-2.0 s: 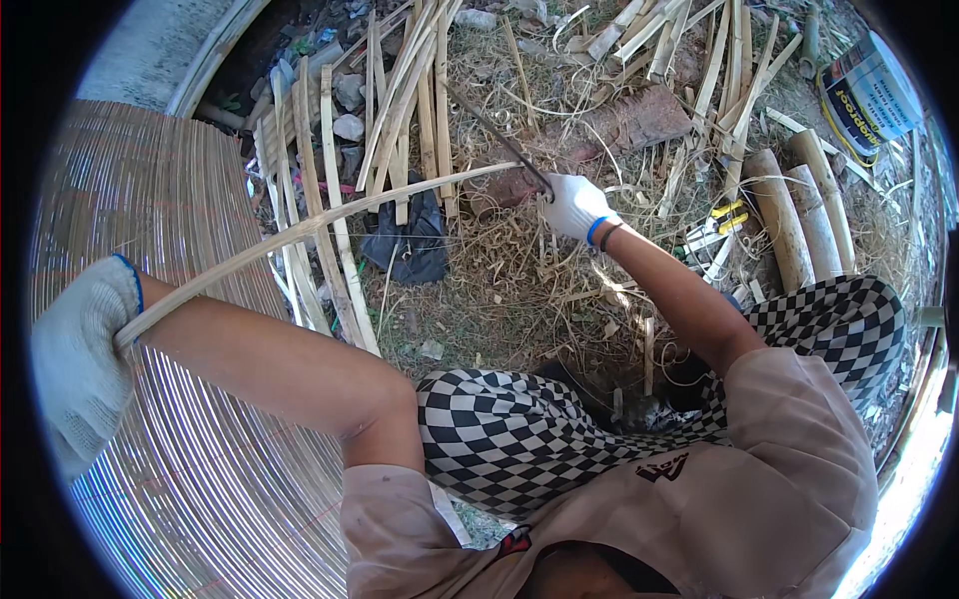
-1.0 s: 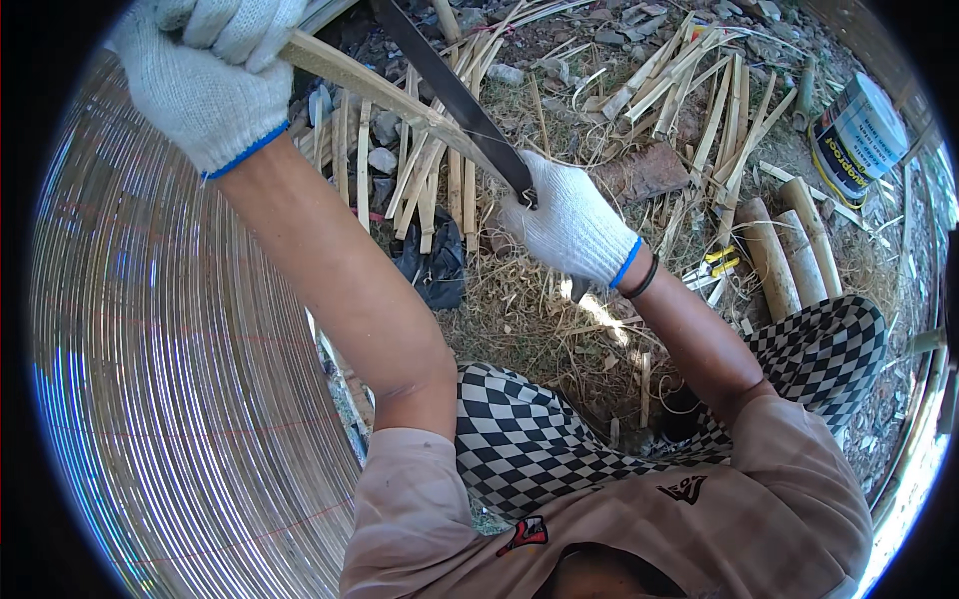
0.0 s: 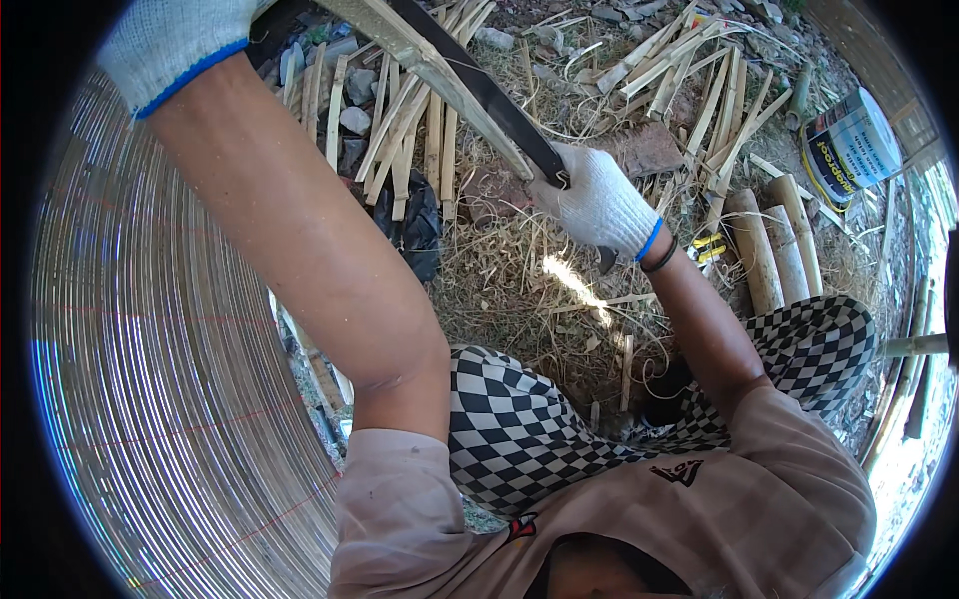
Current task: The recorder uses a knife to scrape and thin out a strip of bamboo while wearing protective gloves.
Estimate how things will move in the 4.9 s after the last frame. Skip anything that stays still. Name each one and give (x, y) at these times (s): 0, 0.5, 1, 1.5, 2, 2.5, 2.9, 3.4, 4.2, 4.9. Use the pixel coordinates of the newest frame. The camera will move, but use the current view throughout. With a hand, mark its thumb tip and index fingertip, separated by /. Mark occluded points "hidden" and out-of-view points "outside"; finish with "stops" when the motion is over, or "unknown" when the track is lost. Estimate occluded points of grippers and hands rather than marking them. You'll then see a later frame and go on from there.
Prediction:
long bamboo strip: hidden hidden (383, 65) (360, 58) (250, 82) outside (645, 28) (781, 77) (762, 86) (750, 93)
large dark-bladed knife: (509, 117) (541, 145) (540, 185) (557, 197) (582, 208) stops
right hand: (538, 181)/(540, 176) (550, 193)/(556, 192) (551, 234)/(556, 229) (568, 243)/(567, 234) (591, 189)/(624, 175) (700, 80)/(700, 39) (779, 3)/outside (813, 11)/(751, 8) (781, 6)/(684, 6) (784, 9)/(673, 4)

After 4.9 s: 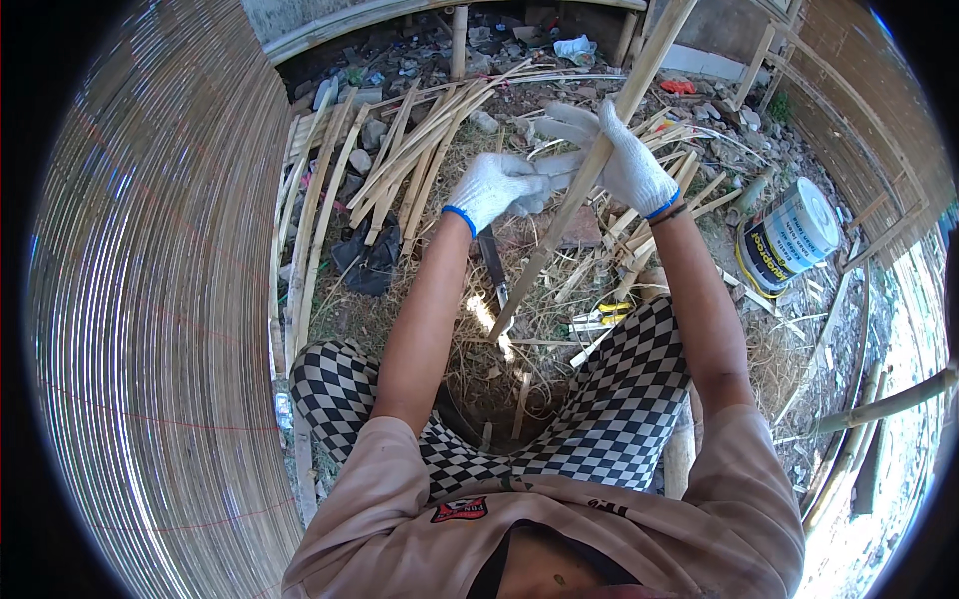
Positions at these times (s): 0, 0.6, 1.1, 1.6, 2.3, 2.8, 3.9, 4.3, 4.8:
long bamboo strip: (592, 168) (596, 164) (585, 153) (591, 155) (569, 146) (549, 132) (340, 141) (335, 130) (278, 162)
large dark-bladed knife: (494, 270) (494, 270) (494, 270) (494, 270) (494, 270) (494, 270) (494, 270) (527, 244) (459, 187)
left hand: (547, 183)/(542, 180) (448, 197)/(434, 177) (559, 151)/(560, 133) (447, 183)/(427, 154) (443, 109)/(437, 116) (542, 128)/(550, 117) (246, 82)/(284, 73) (237, 113)/(273, 104) (177, 117)/(196, 101)
right hand: (614, 100)/(551, 110) (621, 103)/(551, 113) (611, 101)/(550, 95) (609, 104)/(542, 104) (550, 138)/(509, 144) (506, 214)/(507, 217) (499, 290)/(525, 288) (512, 300)/(524, 298) (465, 240)/(476, 239)

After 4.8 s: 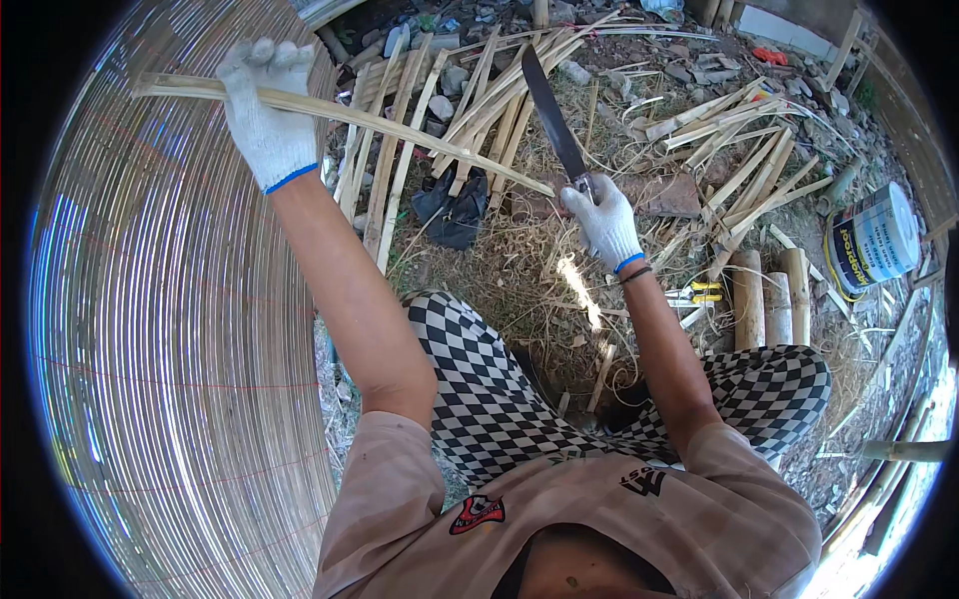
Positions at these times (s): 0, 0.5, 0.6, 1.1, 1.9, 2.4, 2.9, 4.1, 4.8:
long bamboo strip: (352, 115) (343, 147) (354, 140) (382, 119) (404, 129) (394, 142) (379, 150) (405, 135) (413, 129)
large dark-bladed knife: (565, 145) (466, 172) (463, 161) (501, 142) (561, 158) (577, 160) (588, 180) (568, 137) (492, 146)
left hand: (216, 77)/(240, 56) (134, 145)/(201, 136) (145, 112)/(201, 134) (187, 40)/(235, 95) (168, 55)/(214, 105) (141, 96)/(199, 122) (125, 107)/(181, 132) (179, 60)/(205, 110) (196, 24)/(234, 107)
right hand: (563, 200)/(574, 200) (480, 240)/(496, 205) (478, 240)/(489, 210) (505, 226)/(512, 203) (513, 228)/(519, 205) (526, 231)/(532, 212) (545, 239)/(550, 226) (526, 221)/(532, 213) (490, 228)/(492, 207)

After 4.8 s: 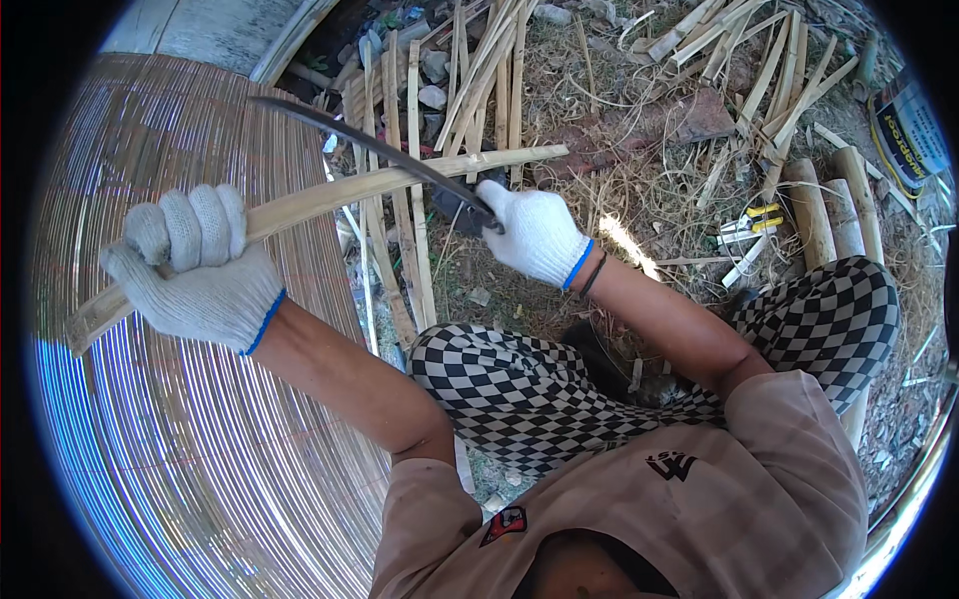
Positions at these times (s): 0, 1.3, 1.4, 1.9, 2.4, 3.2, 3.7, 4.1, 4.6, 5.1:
long bamboo strip: (330, 195) (340, 200) (340, 203) (364, 175) (359, 191) (380, 172) (356, 174) (340, 182) (338, 179) (346, 180)
large dark-bladed knife: (420, 169) (412, 162) (403, 169) (489, 137) (456, 168) (566, 165) (578, 173) (510, 135) (465, 143) (435, 153)
left hand: (105, 244)/(168, 277) (104, 254)/(163, 309) (101, 257)/(162, 312) (110, 244)/(168, 283) (107, 254)/(162, 296) (107, 238)/(157, 289) (102, 317)/(160, 255) (110, 316)/(170, 280) (112, 313)/(176, 268) (101, 330)/(165, 279)
right hand: (495, 224)/(491, 202) (500, 226)/(495, 202) (496, 229)/(487, 203) (518, 212)/(517, 199) (501, 219)/(499, 201) (561, 202)/(564, 195) (583, 207)/(585, 204) (526, 187)/(537, 168) (504, 219)/(509, 195) (505, 216)/(505, 190)

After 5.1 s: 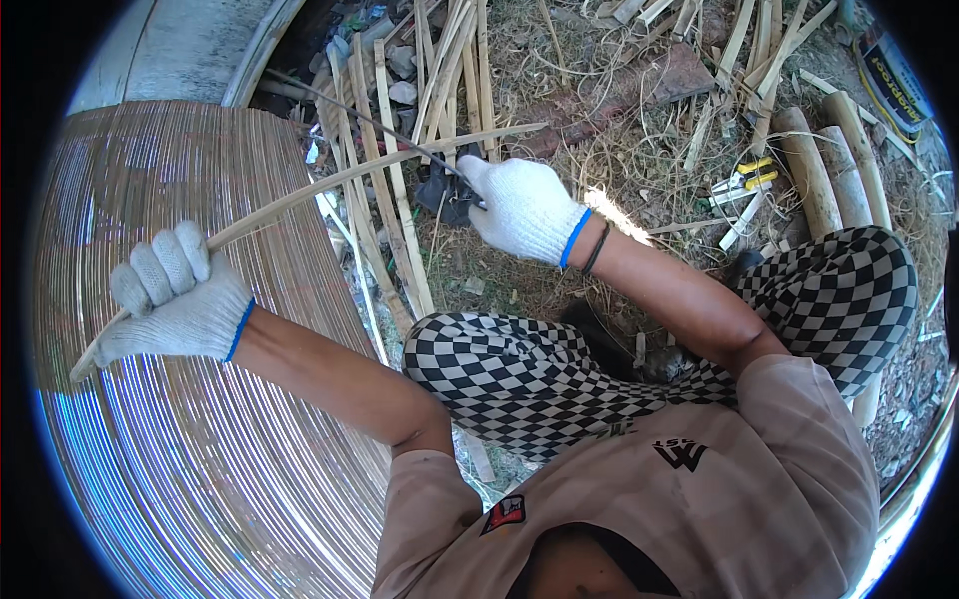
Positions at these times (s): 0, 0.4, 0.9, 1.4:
large dark-bladed knife: (408, 144) (490, 128) (431, 144) (542, 143)
left hand: (108, 373)/(156, 317) (114, 370)/(157, 317) (130, 354)/(172, 312) (134, 347)/(174, 311)
right hand: (487, 199)/(485, 172) (529, 183)/(531, 163) (498, 188)/(499, 168) (562, 176)/(567, 165)

